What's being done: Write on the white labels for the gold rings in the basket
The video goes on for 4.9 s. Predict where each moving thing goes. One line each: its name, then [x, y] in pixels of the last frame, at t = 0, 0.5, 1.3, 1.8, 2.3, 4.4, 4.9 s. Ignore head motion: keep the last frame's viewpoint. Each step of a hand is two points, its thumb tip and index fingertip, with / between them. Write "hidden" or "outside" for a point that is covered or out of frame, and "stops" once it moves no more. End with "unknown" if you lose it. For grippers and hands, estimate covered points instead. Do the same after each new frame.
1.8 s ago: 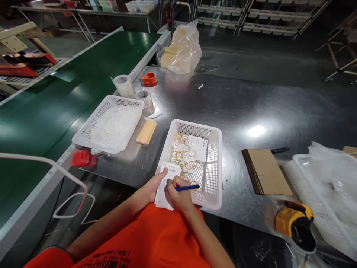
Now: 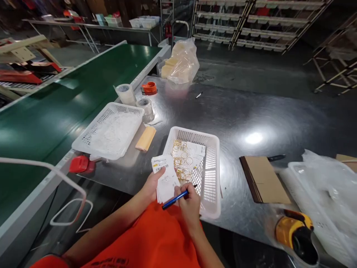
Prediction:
blue pen: [179, 197] [193, 199] [185, 193] [185, 192] [184, 192] hidden hidden
left hand: [167, 168]/[173, 168] [164, 166]/[177, 173] [169, 174]/[177, 177] stops
right hand: [178, 186]/[183, 194] [192, 181]/[192, 182] [168, 184]/[175, 197] stops

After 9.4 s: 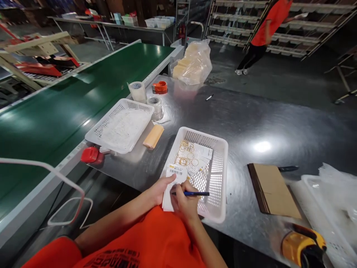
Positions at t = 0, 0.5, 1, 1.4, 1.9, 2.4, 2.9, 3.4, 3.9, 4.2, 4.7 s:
blue pen: [192, 194] [191, 195] [200, 172] [206, 171] [211, 185] [201, 174] [205, 176] [186, 183] [188, 182] [198, 192] [188, 196]
stack of white labels: [171, 188] [172, 188] [163, 182] [164, 183] [166, 178] [165, 179] [166, 179] [171, 189] stops
white barcode label: [172, 185] [173, 186] [163, 182] [164, 182] [166, 177] [165, 177] [165, 178] hidden hidden hidden hidden
white barcode label: hidden hidden hidden [195, 164] [196, 176] [183, 177] [184, 169] [172, 187] [172, 187] [171, 184] [171, 184]
left hand: [177, 176]/[184, 177] [177, 176]/[184, 179] [165, 172]/[172, 177] [166, 172]/[172, 176] [171, 168]/[174, 169] [173, 176]/[173, 169] [169, 169]/[172, 167] [168, 163]/[186, 174] [176, 171]/[185, 179] stops
right hand: [178, 184]/[184, 197] [178, 185]/[183, 199] [199, 169]/[202, 170] [201, 166]/[204, 168] [205, 175]/[203, 173] [196, 167]/[195, 168] [199, 166]/[200, 163] [183, 172]/[179, 168] [187, 173]/[185, 168] [185, 182]/[179, 188] [174, 185]/[181, 200]

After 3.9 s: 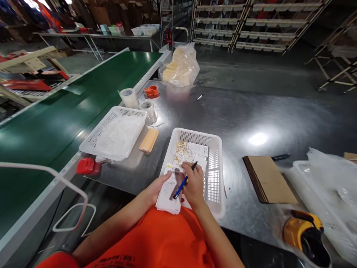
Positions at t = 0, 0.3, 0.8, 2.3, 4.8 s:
blue pen: [185, 181] [195, 190] [186, 195] [187, 192] [179, 200]
stack of white labels: [170, 191] [168, 187] [169, 188] [169, 190] [165, 181]
left hand: [173, 172]/[182, 179] [171, 170]/[182, 179] [171, 172]/[184, 177] [172, 173]/[183, 177] [165, 164]/[181, 170]
right hand: [183, 173]/[181, 167] [181, 181]/[176, 188] [171, 186]/[180, 200] [173, 186]/[181, 198] [176, 195]/[171, 192]

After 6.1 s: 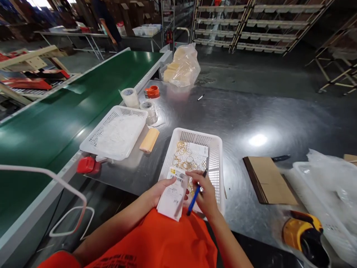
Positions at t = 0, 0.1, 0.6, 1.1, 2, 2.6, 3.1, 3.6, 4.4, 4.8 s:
blue pen: [196, 193] [214, 194] [190, 195] [187, 196] [187, 194] [188, 194] [203, 196] [197, 166] [202, 161] [213, 165]
stack of white labels: [172, 195] [173, 193] [170, 190] [170, 191] [170, 191] [171, 191] [168, 190] [160, 186] [160, 186] [164, 181]
white barcode label: [173, 193] [174, 191] [171, 188] [171, 188] [171, 189] [172, 189] [168, 188] [160, 186] [160, 185] [164, 180]
white barcode label: hidden hidden hidden hidden hidden hidden hidden [196, 154] [193, 153] [189, 161]
left hand: [177, 178]/[187, 188] [176, 175]/[187, 184] [175, 175]/[186, 180] [175, 176]/[185, 180] [174, 177]/[183, 181] [174, 176]/[184, 181] [168, 175]/[178, 180] [161, 174]/[168, 179] [162, 174]/[168, 178] [166, 167]/[174, 173]
right hand: [193, 182]/[189, 176] [202, 181]/[198, 173] [173, 187]/[182, 201] [173, 186]/[180, 200] [174, 187]/[181, 199] [175, 187]/[182, 200] [189, 178]/[188, 177] [196, 168]/[194, 165] [200, 161]/[201, 160] [205, 161]/[210, 163]

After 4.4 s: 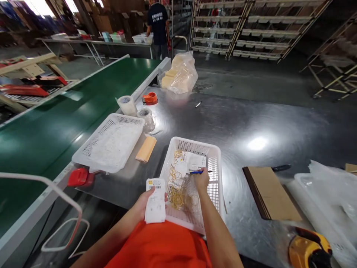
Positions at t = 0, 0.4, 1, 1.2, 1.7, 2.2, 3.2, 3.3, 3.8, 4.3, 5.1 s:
blue pen: [200, 172] [211, 180] [202, 191] [214, 202] [223, 226] [210, 202] [184, 208] [193, 204] [200, 206] [196, 204] [194, 204]
stack of white labels: [155, 200] [159, 196] [159, 194] [159, 195] [158, 193] [165, 202] [169, 225] [170, 216] [168, 207] [169, 212] [169, 214]
white barcode label: [155, 199] [159, 195] [159, 193] [159, 194] [158, 190] [165, 200] hidden hidden hidden hidden hidden
white barcode label: [191, 163] [185, 175] [177, 187] [184, 188] [188, 202] [186, 207] [170, 223] [171, 214] [170, 205] [169, 210] [170, 212]
left hand: [157, 187]/[164, 191] [161, 180]/[170, 187] [166, 188]/[167, 179] [163, 183]/[166, 180] [163, 180]/[169, 180] [167, 179]/[181, 187] [179, 202]/[186, 209] [177, 195]/[185, 202] [169, 183]/[183, 192] stops
right hand: [198, 171]/[199, 170] [202, 175]/[208, 177] [192, 184]/[201, 183] [204, 190]/[211, 198] [213, 211]/[218, 222] [196, 188]/[201, 190] [180, 194]/[177, 188] [191, 194]/[187, 183] [183, 192]/[183, 201] [178, 192]/[186, 206] [179, 193]/[185, 208]

